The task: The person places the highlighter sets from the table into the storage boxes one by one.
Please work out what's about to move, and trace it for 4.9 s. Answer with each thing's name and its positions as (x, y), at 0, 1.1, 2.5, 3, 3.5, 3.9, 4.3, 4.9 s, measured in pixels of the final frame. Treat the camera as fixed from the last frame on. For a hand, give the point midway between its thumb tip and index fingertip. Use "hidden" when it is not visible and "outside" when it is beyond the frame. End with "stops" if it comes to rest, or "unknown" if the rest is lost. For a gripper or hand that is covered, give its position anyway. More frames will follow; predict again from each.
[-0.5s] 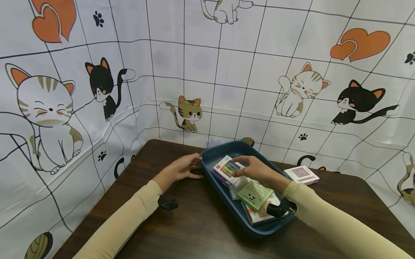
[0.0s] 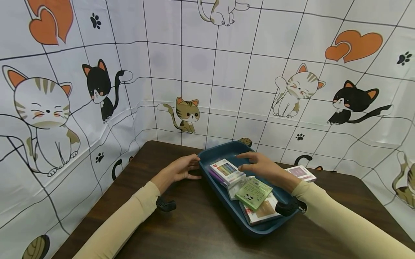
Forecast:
right hand: (235, 162) (266, 165) (305, 165) (304, 168) (300, 169) (298, 168) (299, 173) (300, 174)

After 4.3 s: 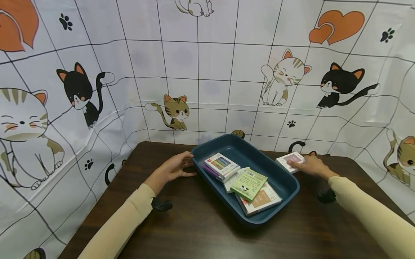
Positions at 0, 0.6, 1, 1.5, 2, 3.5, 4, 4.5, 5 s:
white and pink highlighter box: (291, 162) (292, 163) (291, 164) (291, 164) (290, 163) (297, 159) (301, 154) (291, 145) (265, 146)
right hand: (293, 161) (294, 162) (291, 165) (291, 165) (288, 165) (296, 152) (301, 146) (291, 138) (266, 139)

